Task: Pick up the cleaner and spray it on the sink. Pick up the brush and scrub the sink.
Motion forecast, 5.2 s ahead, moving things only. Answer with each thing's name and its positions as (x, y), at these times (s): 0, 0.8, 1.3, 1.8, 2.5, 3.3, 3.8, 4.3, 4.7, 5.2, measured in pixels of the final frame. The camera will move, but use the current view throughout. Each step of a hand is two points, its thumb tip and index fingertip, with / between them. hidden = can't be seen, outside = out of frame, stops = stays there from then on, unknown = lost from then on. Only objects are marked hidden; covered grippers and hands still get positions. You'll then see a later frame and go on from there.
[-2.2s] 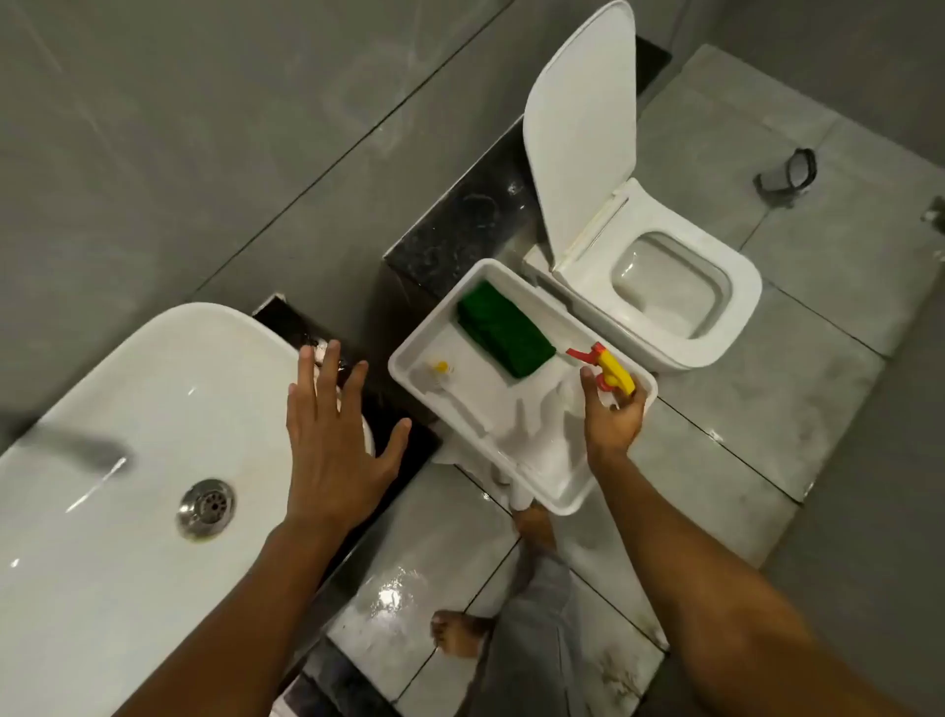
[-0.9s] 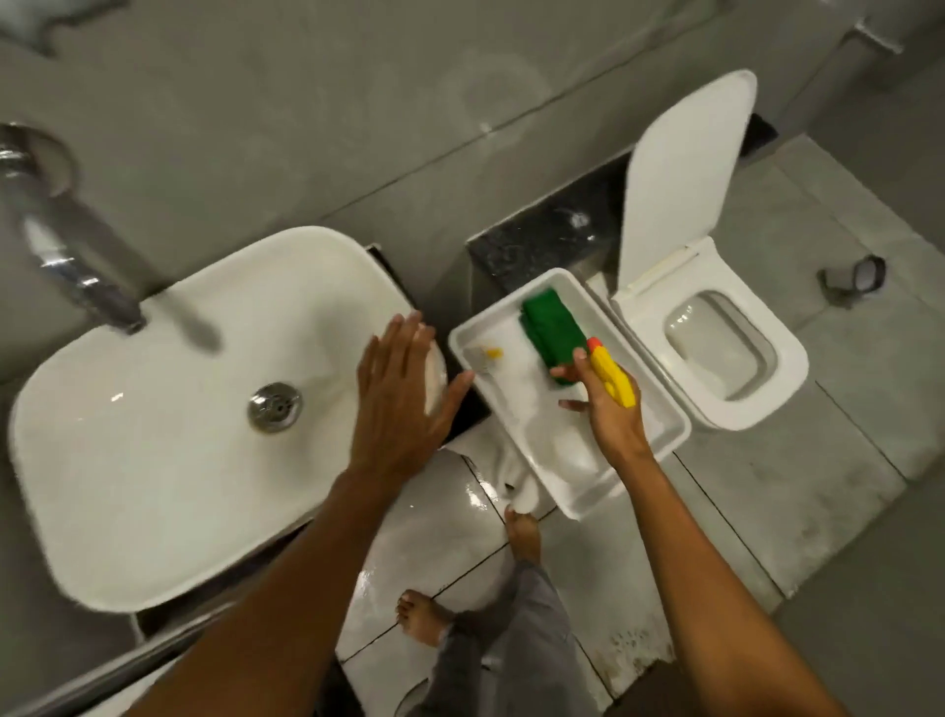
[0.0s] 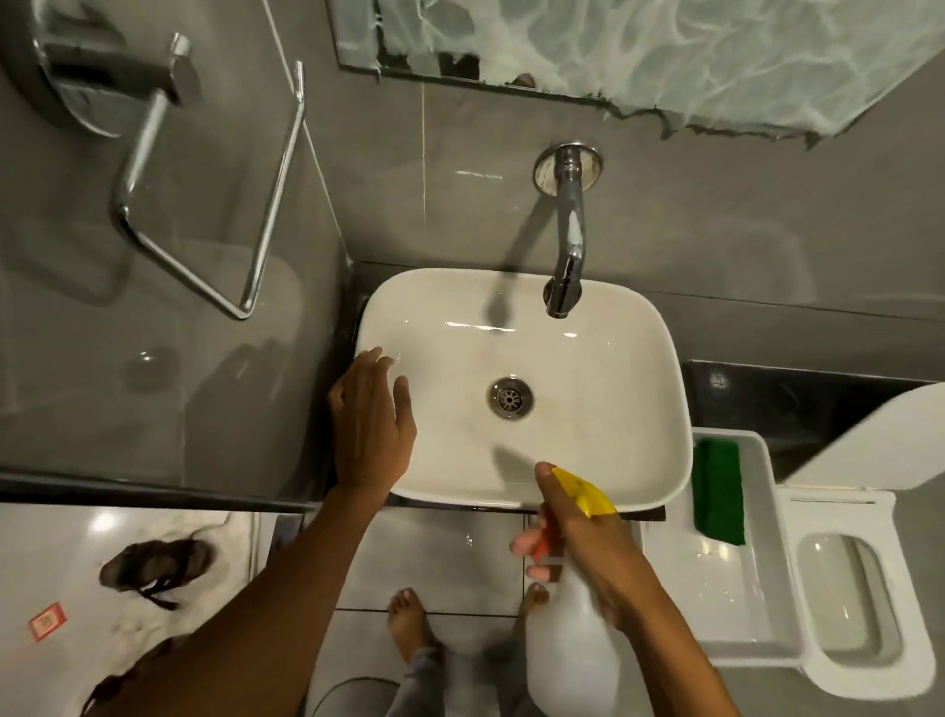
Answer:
spray bottle with yellow and red trigger: (571, 606) (635, 616) (547, 634) (628, 651) (543, 635) (793, 605) (785, 594) (771, 606) stops
white scrub brush with yellow tip: (665, 484) (665, 484) (665, 484) (665, 484) (665, 484) (665, 484) (665, 484) (665, 484) (669, 481) (786, 476)
left hand: (397, 378)/(389, 365) (408, 380)/(391, 370) (402, 377)/(391, 372) (403, 377)/(393, 373) (415, 377)/(398, 378) (736, 498)/(705, 430) (722, 486)/(696, 432) (722, 483)/(694, 431) (717, 481)/(689, 432) (694, 459)/(672, 410)
right hand: (545, 465)/(530, 497) (653, 487)/(622, 501) (538, 495)/(518, 516) (641, 526)/(605, 547) (544, 517)/(540, 502) (836, 564)/(827, 558) (804, 570)/(806, 565) (682, 522)/(690, 530) (665, 499)/(658, 506) (782, 506)/(743, 501)

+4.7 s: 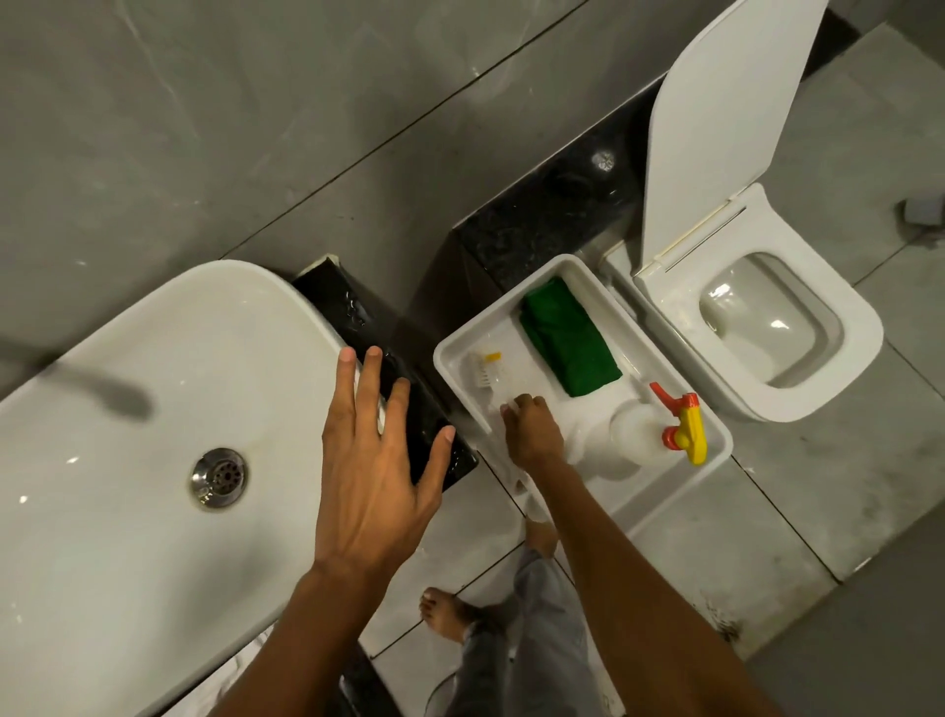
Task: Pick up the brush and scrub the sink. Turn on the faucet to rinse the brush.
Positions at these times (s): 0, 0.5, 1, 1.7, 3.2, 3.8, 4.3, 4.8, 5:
white scrub brush with yellow tip: (498, 384) (488, 377) (214, 435) (75, 563) (210, 592) (161, 429) (127, 468) (77, 526) (20, 570)
left hand: (446, 423)/(398, 377) (341, 467)/(297, 411) (10, 634)/outside outside outside/(17, 610) (33, 620)/(24, 600) outside outside outside
right hand: (507, 403)/(513, 409) (514, 408)/(495, 415) (273, 452)/(302, 441) (151, 536)/(202, 519) (276, 555)/(310, 523) (200, 442)/(235, 432) unknown

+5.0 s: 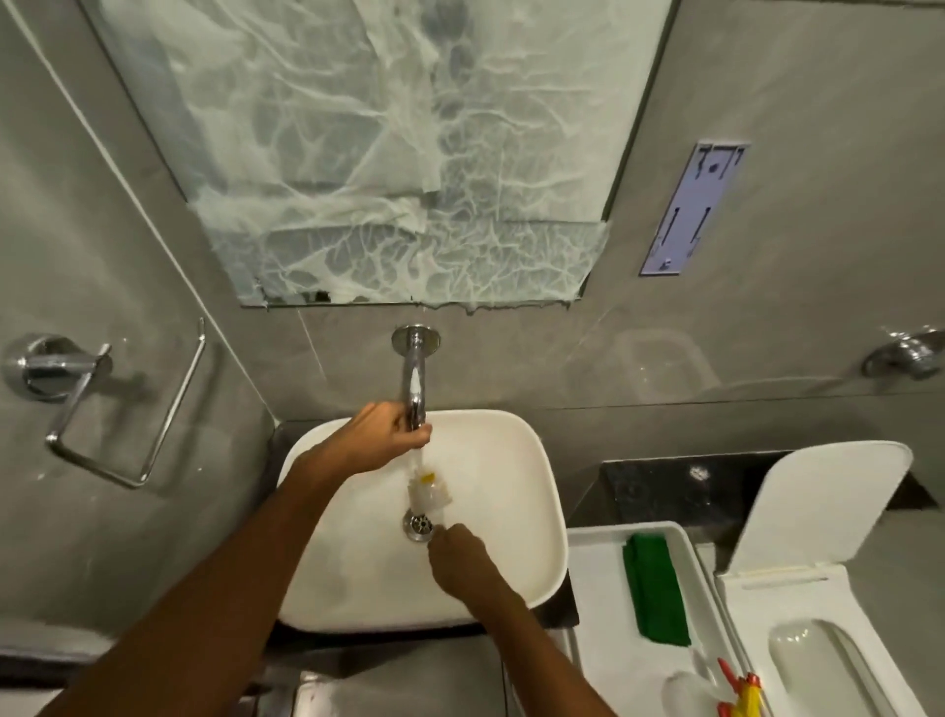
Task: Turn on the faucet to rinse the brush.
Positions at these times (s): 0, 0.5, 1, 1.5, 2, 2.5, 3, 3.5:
white scrub brush with yellow tip: (431, 500) (416, 507) (424, 498) (428, 489) (434, 501) (435, 506) (540, 476) (607, 581)
left hand: (426, 429)/(407, 439) (424, 433)/(401, 432) (412, 410)/(407, 426) (417, 422)/(416, 423) (427, 424)/(407, 426) (428, 418)/(406, 425) (475, 503)/(474, 496) (605, 556)/(579, 504)
right hand: (447, 532)/(441, 538) (420, 535)/(409, 552) (440, 529)/(438, 546) (435, 520)/(413, 519) (442, 531)/(432, 552) (444, 533)/(437, 553) (545, 516)/(538, 506) (618, 598)/(608, 613)

